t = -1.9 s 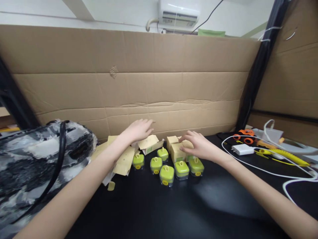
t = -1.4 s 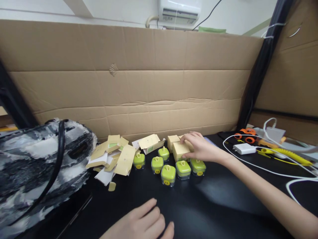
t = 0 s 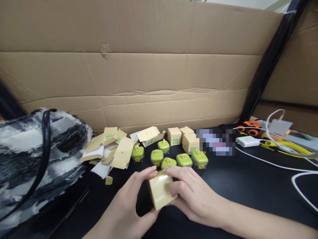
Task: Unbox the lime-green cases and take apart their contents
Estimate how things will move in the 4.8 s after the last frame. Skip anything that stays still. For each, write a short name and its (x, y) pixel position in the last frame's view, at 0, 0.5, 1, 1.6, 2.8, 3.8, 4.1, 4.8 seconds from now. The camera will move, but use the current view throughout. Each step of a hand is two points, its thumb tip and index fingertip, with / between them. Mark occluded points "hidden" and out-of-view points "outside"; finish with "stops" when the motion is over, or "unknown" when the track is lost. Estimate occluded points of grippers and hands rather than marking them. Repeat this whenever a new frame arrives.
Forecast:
small tan cardboard box: (162, 191) (161, 193) (161, 192) (156, 188) (128, 178) (151, 178) (98, 129) (111, 138)
lime-green case lid with loop: hidden hidden hidden (153, 183) (172, 183) (165, 201) (162, 207) (167, 206)
clear case base with yellow smiley: hidden hidden hidden hidden (171, 200) hidden hidden (169, 220)
left hand: (152, 200)/(155, 172) (149, 201)/(158, 175) (150, 202)/(157, 179) (152, 198)/(147, 183) (120, 157)/(131, 165) (146, 171)/(159, 170) (112, 127)/(83, 111) (130, 128)/(117, 132)
right hand: (169, 198)/(169, 194) (174, 194)/(173, 200) (176, 194)/(163, 187) (169, 214)/(158, 199) (170, 185)/(160, 187) (184, 208)/(170, 204) (173, 222)/(162, 219) (170, 222)/(158, 201)

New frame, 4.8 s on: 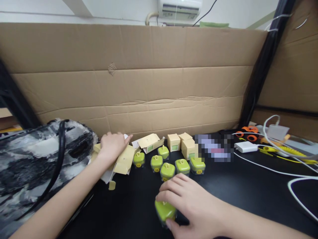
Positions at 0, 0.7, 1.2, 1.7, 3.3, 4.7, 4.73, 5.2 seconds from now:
small tan cardboard box: (189, 149) (188, 149) (168, 187) (162, 201) (132, 179) (111, 121) (115, 116) (109, 137)
lime-green case lid with loop: (165, 208) (152, 188) (145, 172) stops
clear case base with yellow smiley: (166, 220) (152, 197) (146, 181) stops
clear case base with yellow smiley: hidden hidden hidden hidden (167, 190) (172, 195) (173, 194) (175, 197)
left hand: (132, 135)/(120, 138) (154, 196)/(161, 177) (162, 205)/(153, 168) (159, 218)/(164, 187) (131, 160)/(136, 162) (116, 124)/(108, 112) (115, 120)/(110, 107) (127, 139)/(122, 139)
right hand: (167, 223)/(157, 203) (187, 147)/(192, 141) (178, 171)/(173, 153) (169, 214)/(169, 181) (171, 202)/(167, 178) (176, 231)/(162, 219) (174, 228)/(161, 217) (180, 138)/(178, 133)

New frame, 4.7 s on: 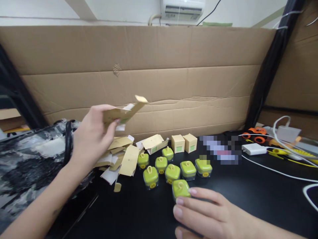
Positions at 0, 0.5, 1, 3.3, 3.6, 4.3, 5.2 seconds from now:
small tan cardboard box: (121, 116) (114, 137) (112, 137) (112, 137) (112, 137) (112, 137) hidden
small tan cardboard box: (190, 143) (190, 143) (193, 136) hidden (141, 187) (146, 178) (126, 153)
left hand: (121, 121)/(115, 108) (131, 140)/(126, 140) (145, 171)/(153, 160) unknown
right hand: (184, 235)/(171, 223) (185, 139)/(182, 134) (194, 142)/(188, 130) unknown

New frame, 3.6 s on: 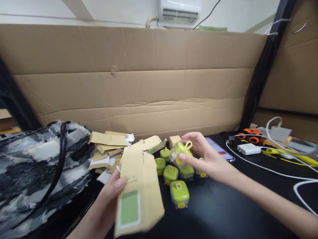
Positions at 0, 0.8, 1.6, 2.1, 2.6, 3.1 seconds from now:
small tan cardboard box: (139, 189) (144, 179) (124, 155) (118, 147) (119, 140) (119, 140)
small tan cardboard box: (175, 141) (175, 141) (175, 141) (174, 142) (177, 138) (164, 192)
left hand: (125, 171)/(138, 162) (141, 174)/(153, 173) unknown
right hand: (179, 158)/(180, 144) (168, 194)/(155, 183) (174, 143)/(170, 137) (172, 141)/(170, 136) (176, 147)/(171, 128) (178, 202)/(181, 176)

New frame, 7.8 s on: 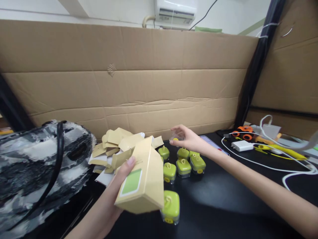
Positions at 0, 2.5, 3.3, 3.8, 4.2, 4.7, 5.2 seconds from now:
small tan cardboard box: (142, 178) (129, 145) (129, 150) stops
lime-green case lid with loop: (170, 203) (170, 203) (170, 205) (193, 168) (178, 204) (192, 187) (198, 202)
clear case base with yellow smiley: (170, 217) (170, 217) (167, 214) (155, 203) (151, 197) (140, 198) (134, 186)
clear case base with yellow smiley: (175, 136) (174, 148) stops
left hand: (137, 158)/(150, 163) (136, 137)/(132, 131) unknown
right hand: (170, 141)/(169, 132) (182, 198)/(173, 185) (170, 202)/(171, 207) (194, 155)/(192, 163) (181, 195)/(180, 200) (193, 182)/(191, 187) (159, 169)/(157, 167)

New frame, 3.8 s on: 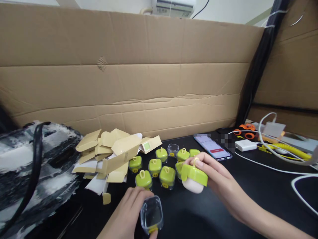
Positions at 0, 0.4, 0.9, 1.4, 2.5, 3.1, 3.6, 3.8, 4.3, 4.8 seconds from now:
lime-green case lid with loop: (144, 179) (144, 179) (144, 179) (144, 179) (203, 176) (223, 206) stops
clear case base with yellow smiley: (145, 188) (145, 188) (145, 188) (145, 188) (141, 189) (140, 196) stops
lime-green case lid with loop: (194, 177) (178, 223) (194, 198) (201, 217) stops
clear case base with yellow smiley: (152, 214) (147, 207) (135, 209) (128, 195) hidden (122, 200) stops
lime-green case lid with loop: (136, 162) (136, 162) (136, 162) (136, 162) (136, 162) (136, 162) (139, 166) (140, 167) (139, 169) (166, 158)
clear case base with yellow smiley: (136, 169) (136, 169) (136, 169) (136, 169) (136, 169) (136, 169) (138, 172) (139, 174) (138, 175) (141, 170)
left hand: (143, 224)/(155, 200) (146, 218)/(151, 188) (134, 213)/(131, 217) (126, 200)/(133, 181) (146, 195)/(144, 156) (126, 157)/(135, 148) (138, 169)/(134, 157) (141, 173)/(140, 159) (138, 178)/(138, 163) (141, 175)/(140, 161)
right hand: (195, 161)/(193, 169) (181, 208)/(180, 215) (194, 190)/(192, 196) (156, 176)/(154, 173) (200, 170)/(205, 175) (156, 164)/(158, 163) (138, 164)/(139, 159) (141, 167)/(141, 161) (137, 166)/(138, 161) (166, 147)/(167, 151)

